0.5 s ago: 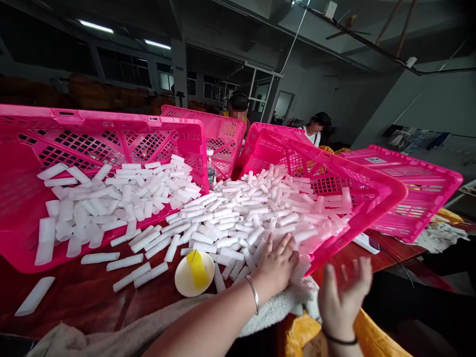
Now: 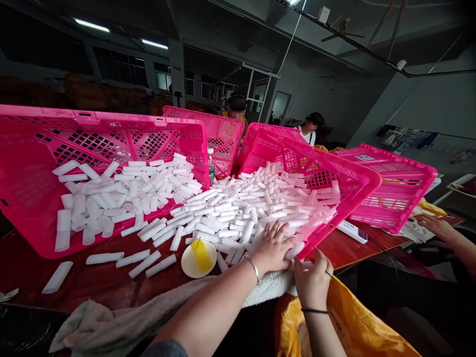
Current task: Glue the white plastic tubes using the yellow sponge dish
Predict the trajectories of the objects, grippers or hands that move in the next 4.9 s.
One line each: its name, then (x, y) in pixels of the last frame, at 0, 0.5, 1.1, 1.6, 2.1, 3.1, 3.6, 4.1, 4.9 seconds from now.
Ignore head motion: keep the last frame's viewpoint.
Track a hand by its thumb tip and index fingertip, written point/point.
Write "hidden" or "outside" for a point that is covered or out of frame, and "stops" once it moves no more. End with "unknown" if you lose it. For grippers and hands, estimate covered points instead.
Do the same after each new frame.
white dish with yellow sponge: (199, 258) (199, 258) (201, 258) (190, 268) stops
grey towel: (190, 300) (190, 300) (190, 300) (190, 300) (200, 302) (223, 304) (219, 305) (200, 305) (200, 305)
left hand: (292, 263)/(296, 238) (217, 311)/(224, 278) (204, 278)/(191, 235) (177, 314)/(177, 271) (143, 331)/(165, 309) (118, 184)/(106, 181) (125, 218)/(120, 213) (114, 230)/(125, 225) (72, 311)/(88, 315)
right hand: (298, 255)/(310, 246) (282, 240)/(280, 233) (218, 242)/(211, 240) (222, 267)/(221, 259) (270, 286)/(279, 268) (270, 262)/(282, 249) (272, 264)/(287, 248) (155, 298)/(152, 302) (176, 308)/(173, 295)

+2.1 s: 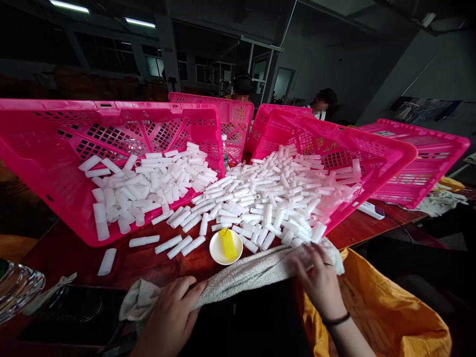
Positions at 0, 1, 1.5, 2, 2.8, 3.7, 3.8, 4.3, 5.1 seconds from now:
grey towel: (242, 275) (253, 277) (250, 278) (240, 277) stops
narrow white plastic tube: hidden hidden hidden hidden hidden (237, 225) (238, 227) (241, 238) (227, 242)
wide white plastic tube: hidden hidden hidden hidden (136, 284) (184, 295) (185, 285) (207, 246) (206, 248)
left hand: (190, 300)/(205, 283) (138, 176)/(126, 174) (151, 207)/(144, 203) (146, 218)/(154, 214) (127, 288)/(140, 290) (166, 307)/(190, 296) (168, 295)/(187, 286) (214, 270)/(212, 242) (215, 274)/(212, 244)
right hand: (296, 259)/(303, 244) (294, 239)/(303, 227) (297, 240)/(310, 226) (196, 274)/(194, 277) (221, 280)/(215, 270) (236, 229)/(237, 233) unknown

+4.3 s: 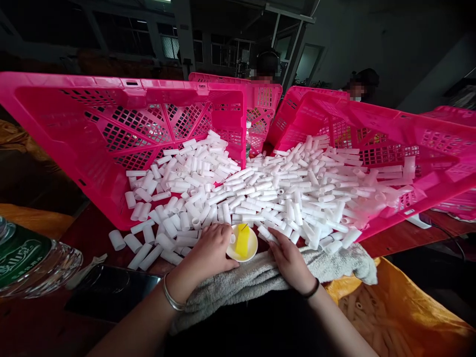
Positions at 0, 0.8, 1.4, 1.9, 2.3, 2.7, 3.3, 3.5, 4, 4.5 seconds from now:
narrow white plastic tube: (266, 235) (252, 237) (254, 243) (251, 250) (251, 251) (251, 253) (262, 257) (267, 278) hidden hidden
wide white plastic tube: (231, 239) (230, 241) (230, 244) (230, 243) (232, 244) (231, 244) (240, 254) (253, 279) hidden hidden
wide white plastic tube: hidden hidden hidden hidden hidden hidden hidden hidden (195, 258) (191, 249)
left hand: (238, 264)/(236, 236) (239, 269)/(236, 238) (241, 269)/(236, 241) (241, 269)/(236, 241) (242, 269)/(236, 241) (242, 268)/(236, 239) (234, 256)/(240, 249) (254, 287)/(255, 283) (192, 258)/(207, 253) (187, 253)/(196, 246)
right hand: (270, 243)/(266, 230) (261, 242)/(250, 233) (260, 248)/(253, 238) (261, 255)/(255, 252) (261, 258)/(256, 255) (262, 260)/(258, 255) (271, 262)/(268, 254) (273, 274)/(274, 282) (348, 292)/(337, 286) (276, 248)/(271, 239)

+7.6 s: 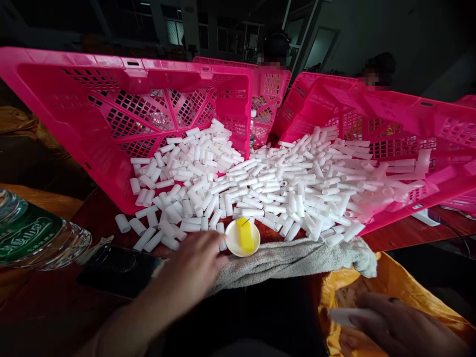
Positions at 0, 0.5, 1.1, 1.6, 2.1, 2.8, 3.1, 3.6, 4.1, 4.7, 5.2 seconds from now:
narrow white plastic tube: hidden (267, 222) (268, 224) (252, 232) (255, 239) (254, 246) (263, 239) (299, 332) (383, 337) hidden hidden
wide white plastic tube: hidden (193, 220) (226, 233) (232, 231) (232, 233) (232, 232) (231, 233) (286, 337) (373, 328) hidden hidden
wide white plastic tube: hidden hidden hidden hidden hidden hidden hidden hidden (174, 235) (192, 235) (233, 234)
left hand: (222, 263)/(229, 250) (192, 229)/(196, 224) (237, 258)/(231, 229) (240, 261)/(238, 225) (241, 259)/(241, 225) (241, 259)/(241, 226) (230, 239)/(235, 232) (303, 347)/outside (173, 232)/(185, 223) (191, 241)/(194, 230) (243, 263)/(240, 226)
right hand: (343, 309)/(341, 305) (261, 210)/(258, 210) (269, 228)/(270, 226) (260, 237)/(250, 232) (260, 246)/(254, 237) (263, 251)/(257, 245) (270, 246)/(270, 240) (298, 319)/(296, 335) (365, 282)/(353, 275) (270, 240)/(259, 228) (261, 240)/(256, 234)

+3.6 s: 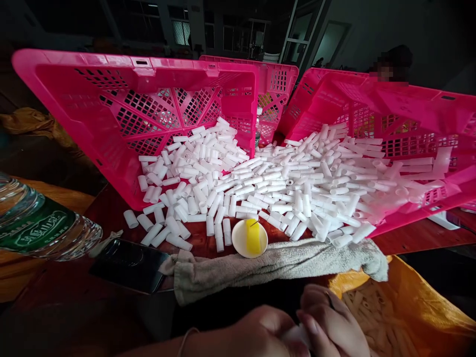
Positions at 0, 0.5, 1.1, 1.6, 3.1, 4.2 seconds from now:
narrow white plastic tube: (305, 332) (395, 344) hidden hidden hidden hidden
wide white plastic tube: (292, 337) (384, 333) hidden hidden hidden hidden
wide white plastic tube: hidden (180, 231) (197, 232) (238, 231) (236, 229) hidden
left hand: (309, 347)/outside (179, 227)/(191, 219) (196, 237)/(200, 227) (247, 261)/(245, 224) (241, 239)/(239, 225) (169, 224)/(176, 226)
right hand: (305, 319)/(302, 335) (376, 285)/(363, 278) (276, 239)/(265, 226) (266, 238)/(261, 232) (275, 251)/(273, 246) (331, 288)/(329, 281)

